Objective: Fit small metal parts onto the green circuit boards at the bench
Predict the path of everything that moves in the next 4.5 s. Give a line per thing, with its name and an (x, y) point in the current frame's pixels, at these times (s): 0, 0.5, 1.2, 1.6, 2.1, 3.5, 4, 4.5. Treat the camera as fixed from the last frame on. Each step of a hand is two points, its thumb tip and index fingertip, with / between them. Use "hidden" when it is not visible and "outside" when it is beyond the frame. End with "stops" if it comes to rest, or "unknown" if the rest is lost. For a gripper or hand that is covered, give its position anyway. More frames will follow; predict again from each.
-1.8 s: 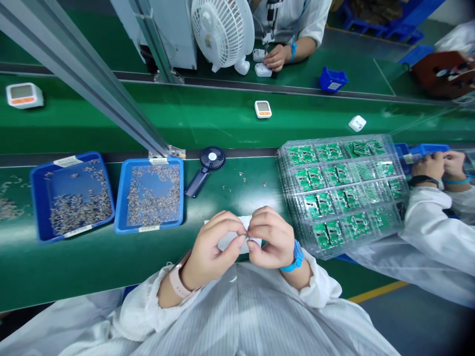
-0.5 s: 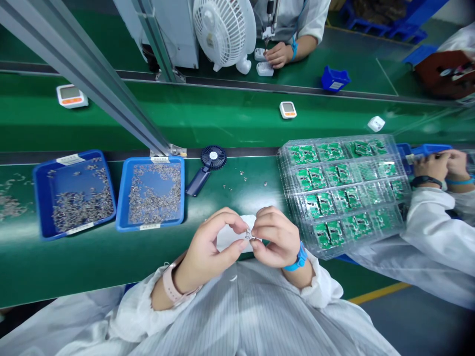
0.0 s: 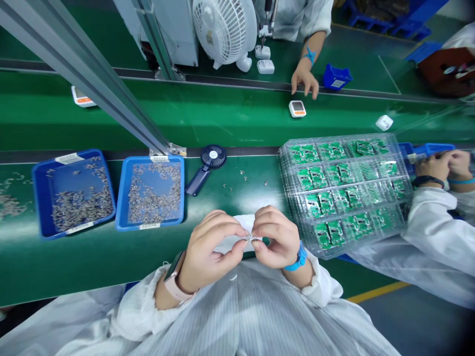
small metal spring contact: (249, 237) (251, 237) (221, 216) (228, 196) hidden hidden hidden hidden
left hand: (242, 239)/(246, 238) (244, 238)/(249, 240) (215, 219)/(217, 218) (226, 197)/(226, 199) (233, 162)/(236, 164) unknown
right hand: (254, 244)/(250, 239) (261, 245)/(253, 238) (263, 222)/(259, 221) (259, 213)/(255, 213) (275, 223)/(270, 220) (350, 147)/(354, 143) (355, 141)/(360, 139) (408, 148)/(397, 152)

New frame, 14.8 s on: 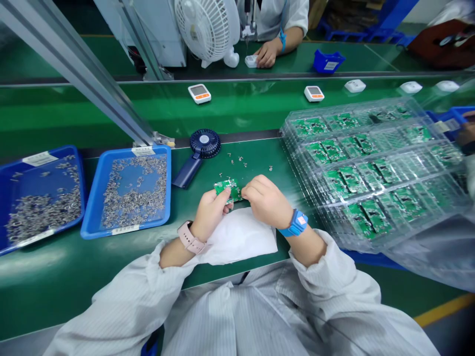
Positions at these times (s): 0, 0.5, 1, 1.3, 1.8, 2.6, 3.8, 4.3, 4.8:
green circuit board: (228, 191) (226, 187) (229, 189) (227, 190) (227, 190) (225, 189) (225, 188) (245, 212) (235, 201)
small metal spring contact: (241, 193) (249, 187) (246, 189) (244, 191) (241, 192) (238, 192) (239, 191) hidden hidden
left hand: (232, 188)/(229, 200) (227, 184)/(227, 196) (230, 185)/(228, 197) (230, 186)/(229, 197) (231, 187)/(229, 199) (230, 186)/(227, 197) (229, 185)/(227, 197) (244, 211)/(237, 227) (238, 198)/(235, 214)
right hand: (249, 193)/(242, 200) (253, 187)/(249, 192) (250, 187)/(248, 193) (246, 187)/(246, 192) (248, 189)/(244, 198) (243, 192)/(237, 197) (243, 190)/(242, 195) (244, 175)/(240, 174) (238, 177)/(232, 177)

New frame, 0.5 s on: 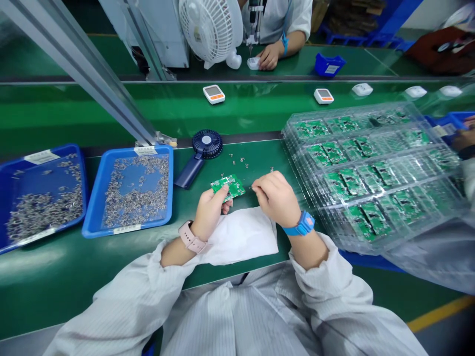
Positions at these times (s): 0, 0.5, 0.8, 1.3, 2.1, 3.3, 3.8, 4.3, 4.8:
green circuit board: (228, 188) (231, 190) (230, 190) (229, 191) (227, 189) (228, 189) (247, 213) (238, 202) (239, 202)
small metal spring contact: (251, 188) (249, 190) (246, 192) (244, 193) (240, 193) (241, 192) hidden hidden hidden
left hand: (230, 185)/(229, 196) (233, 186)/(230, 198) (233, 186)/(231, 198) (233, 187)/(231, 200) (232, 186)/(229, 198) (231, 186)/(229, 197) (246, 212)/(239, 228) (241, 199)/(237, 214) (242, 200)/(238, 216)
right hand: (256, 188)/(251, 193) (253, 188)/(250, 194) (248, 188)/(248, 193) (251, 191)/(246, 199) (245, 193)/(239, 198) (246, 191)/(244, 195) (246, 176)/(242, 176) (240, 178)/(234, 178) (238, 179)/(235, 181)

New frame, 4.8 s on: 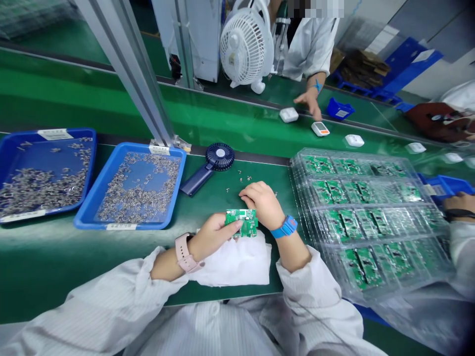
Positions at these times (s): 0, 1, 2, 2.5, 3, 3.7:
green circuit board: (242, 222) (240, 221) (224, 195) stops
left hand: (247, 222)/(238, 236) (245, 221)/(236, 233) (227, 192)/(225, 207) (226, 192)/(225, 206) (224, 193)/(223, 205) (227, 194)/(223, 209)
right hand: (243, 197)/(239, 198) (248, 196)/(246, 198) (245, 199)/(239, 202) (244, 201)/(236, 204) (242, 203)/(234, 207) (238, 207)/(235, 208)

